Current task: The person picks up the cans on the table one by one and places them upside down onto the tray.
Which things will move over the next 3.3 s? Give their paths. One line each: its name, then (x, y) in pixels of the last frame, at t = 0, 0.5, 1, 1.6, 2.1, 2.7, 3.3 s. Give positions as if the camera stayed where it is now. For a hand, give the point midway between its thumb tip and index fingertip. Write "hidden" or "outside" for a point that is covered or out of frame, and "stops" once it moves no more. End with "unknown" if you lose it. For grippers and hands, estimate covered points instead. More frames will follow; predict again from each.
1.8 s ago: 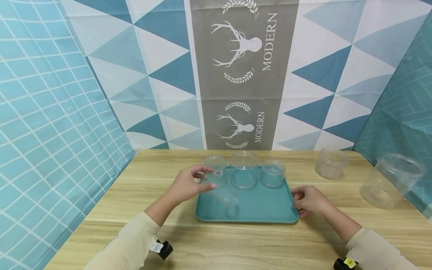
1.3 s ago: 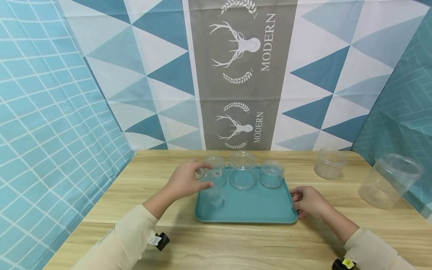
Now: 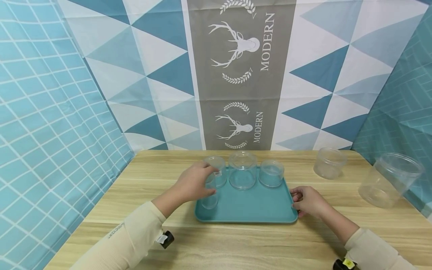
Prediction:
left hand: (213, 183) (222, 184) (234, 191) (246, 200) (257, 203) (272, 207) (290, 209)
right hand: (290, 202) (290, 202) (291, 203) (297, 194) (307, 185) (331, 176) (353, 172)

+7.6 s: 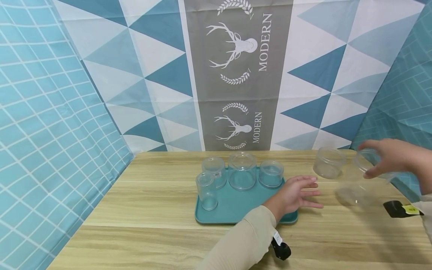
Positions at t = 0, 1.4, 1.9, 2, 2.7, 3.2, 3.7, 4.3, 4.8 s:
large clear plastic can: (365, 180) (324, 178) (318, 178) (317, 178) (311, 175) (310, 180) (302, 186) (300, 191) (292, 189)
left hand: (316, 180) (300, 174) (297, 172) (295, 171) (283, 170) (280, 169) (277, 170) (276, 169) (268, 168)
right hand: (362, 165) (331, 167) (329, 166) (329, 166) (339, 166) (329, 176) (314, 187) (307, 192) unknown

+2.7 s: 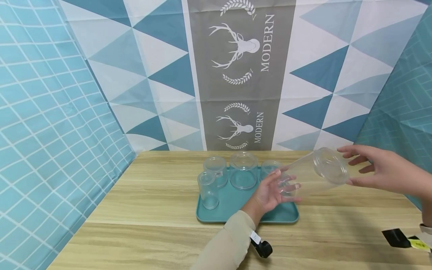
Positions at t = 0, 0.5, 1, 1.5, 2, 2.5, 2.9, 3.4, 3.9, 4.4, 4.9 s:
large clear plastic can: (313, 175) (311, 180) (303, 185) (301, 190) (293, 188) (278, 188) (267, 189) (259, 188) (251, 186) (243, 187) (240, 189)
left hand: (284, 170) (282, 168) (278, 169) (277, 169) (269, 167) (258, 168) (250, 169) (245, 169) (245, 172) (247, 177) (251, 180)
right hand: (341, 167) (330, 177) (316, 187) (309, 192) unknown

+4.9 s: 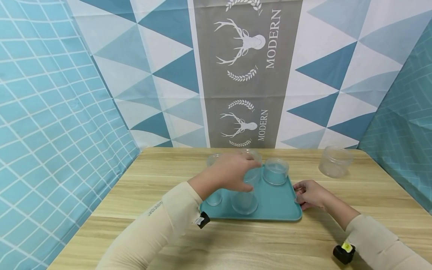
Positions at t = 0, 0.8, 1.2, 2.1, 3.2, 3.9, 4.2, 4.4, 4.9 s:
left hand: (254, 178) (263, 180) (275, 187) (291, 195) (306, 197) (313, 194) (316, 194) (315, 192) (320, 189)
right hand: (293, 198) (294, 198) (294, 198) (305, 176) (321, 161) (332, 150) (334, 151) (333, 151) (329, 152)

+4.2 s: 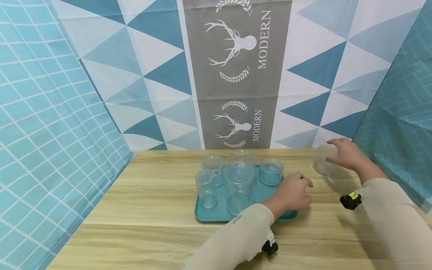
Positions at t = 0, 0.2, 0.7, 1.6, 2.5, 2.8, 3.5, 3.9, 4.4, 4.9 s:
short frosted plastic can: (328, 160) (328, 160) (328, 161) (328, 162) (327, 162) (328, 163) (329, 166) (326, 166) (318, 170) (315, 170)
left hand: (310, 193) (310, 191) (314, 188) (314, 184) (313, 173) (310, 170) (302, 163) (301, 162) (301, 163) (298, 166)
right hand: (327, 150) (326, 150) (322, 151) (321, 154) (322, 155) (323, 157) (324, 157) (324, 159) (321, 162) (322, 165)

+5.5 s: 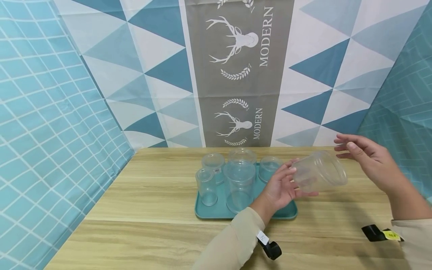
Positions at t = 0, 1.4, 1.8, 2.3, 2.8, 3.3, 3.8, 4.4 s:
short frosted plastic can: (319, 172) (315, 184) (310, 187) (303, 191) (293, 193) (284, 194) (280, 195) (280, 195)
left hand: (296, 165) (302, 172) (302, 176) (302, 183) (299, 190) (293, 196) (290, 199) (291, 200)
right hand: (340, 143) (314, 177) (309, 181) (302, 185) (296, 188) (291, 186) (285, 189) (285, 190)

